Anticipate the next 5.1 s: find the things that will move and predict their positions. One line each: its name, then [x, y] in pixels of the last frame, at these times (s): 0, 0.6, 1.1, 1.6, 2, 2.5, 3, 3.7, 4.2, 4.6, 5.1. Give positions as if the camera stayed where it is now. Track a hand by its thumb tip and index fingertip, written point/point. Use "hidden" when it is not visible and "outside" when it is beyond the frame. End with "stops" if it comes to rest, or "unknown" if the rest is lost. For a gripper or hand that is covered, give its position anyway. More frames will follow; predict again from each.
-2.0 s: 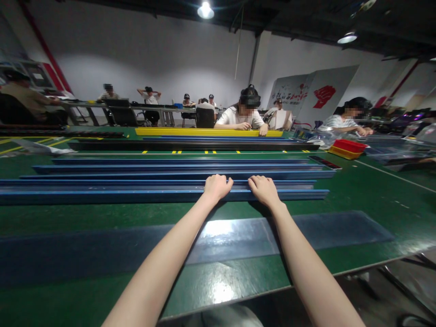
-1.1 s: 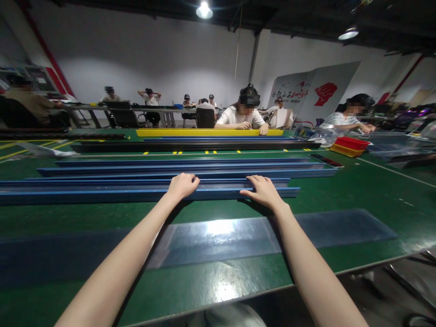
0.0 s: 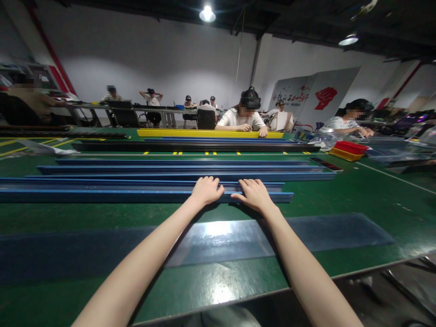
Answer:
long blue plastic channel: [146, 193] [142, 194] [141, 192] [137, 192] [131, 191] [128, 192] [130, 192] [134, 192] stops
left hand: [222, 186]/[216, 185] [211, 186]/[207, 186] [206, 185]/[202, 183] [219, 184]/[214, 183] [214, 186]/[211, 181] [212, 186]/[211, 181] [212, 186]/[211, 181] [213, 232]/[214, 224] [210, 236]/[210, 226] [209, 233]/[209, 225] [210, 230]/[209, 227]

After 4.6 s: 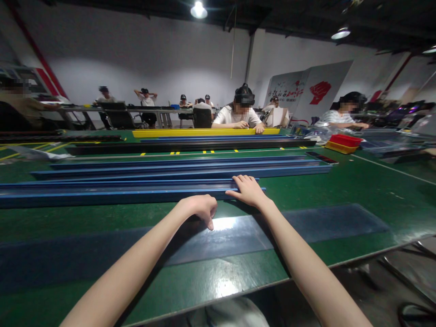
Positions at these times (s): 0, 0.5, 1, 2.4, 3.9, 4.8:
clear plastic film strip: [187, 242] [187, 240] [181, 218] [159, 205] [144, 192] [140, 193]
left hand: [209, 231]/[209, 222] [210, 227]/[209, 224] [211, 208]/[210, 208] [215, 183]/[215, 184] [217, 189]/[216, 180] [220, 192]/[221, 182]
right hand: [226, 192]/[232, 179] [226, 192]/[232, 180] [234, 181]/[235, 177] [225, 186]/[225, 178] [226, 185]/[226, 179] [238, 181]/[236, 179]

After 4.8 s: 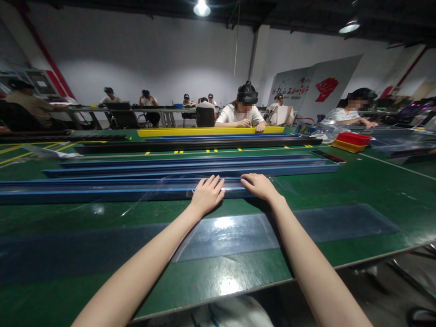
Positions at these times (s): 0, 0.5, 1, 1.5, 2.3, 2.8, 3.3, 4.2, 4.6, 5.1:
left hand: [224, 191]/[225, 181] [217, 185]/[214, 178] [220, 186]/[219, 179] [220, 187]/[219, 181] [221, 188]/[219, 181] [225, 191]/[222, 184] stops
right hand: [242, 180]/[240, 179] [246, 179]/[246, 177] [234, 181]/[235, 182] [248, 178]/[252, 182] [244, 179]/[250, 182] [237, 180]/[238, 181] [247, 179]/[248, 183] [246, 179]/[249, 183] [245, 179]/[247, 183] [247, 178]/[251, 183]

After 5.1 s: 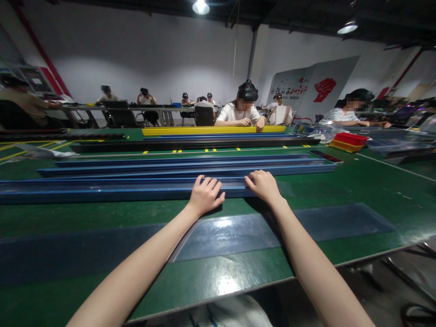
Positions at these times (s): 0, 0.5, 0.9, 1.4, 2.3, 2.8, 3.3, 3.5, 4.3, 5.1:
right hand: [246, 177]/[250, 182] [237, 182]/[238, 183] [253, 178]/[251, 181] [241, 184]/[237, 183] [241, 183]/[236, 182] [254, 178]/[252, 180] [244, 182]/[240, 183] [251, 179]/[248, 179] [241, 183]/[239, 185] [252, 173]/[249, 176]

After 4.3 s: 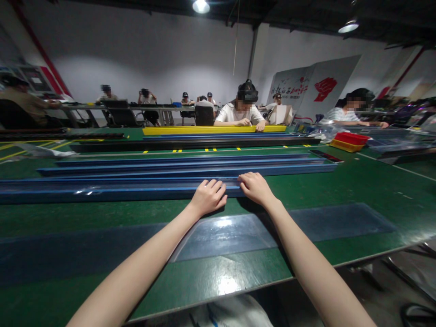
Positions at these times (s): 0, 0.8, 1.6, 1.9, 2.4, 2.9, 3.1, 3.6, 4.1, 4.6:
clear plastic film strip: [139, 186] [138, 186] [145, 188] stops
left hand: [226, 195]/[225, 188] [226, 193]/[222, 191] [243, 199]/[236, 190] [240, 196]/[239, 190] stops
right hand: [241, 183]/[239, 184] [252, 173]/[250, 176] [266, 174]/[262, 183] [266, 175]/[262, 185] [266, 177]/[266, 188] [264, 177]/[264, 187] [264, 176]/[265, 186] [260, 182]/[265, 187] [261, 185]/[264, 188] [259, 187]/[264, 189]

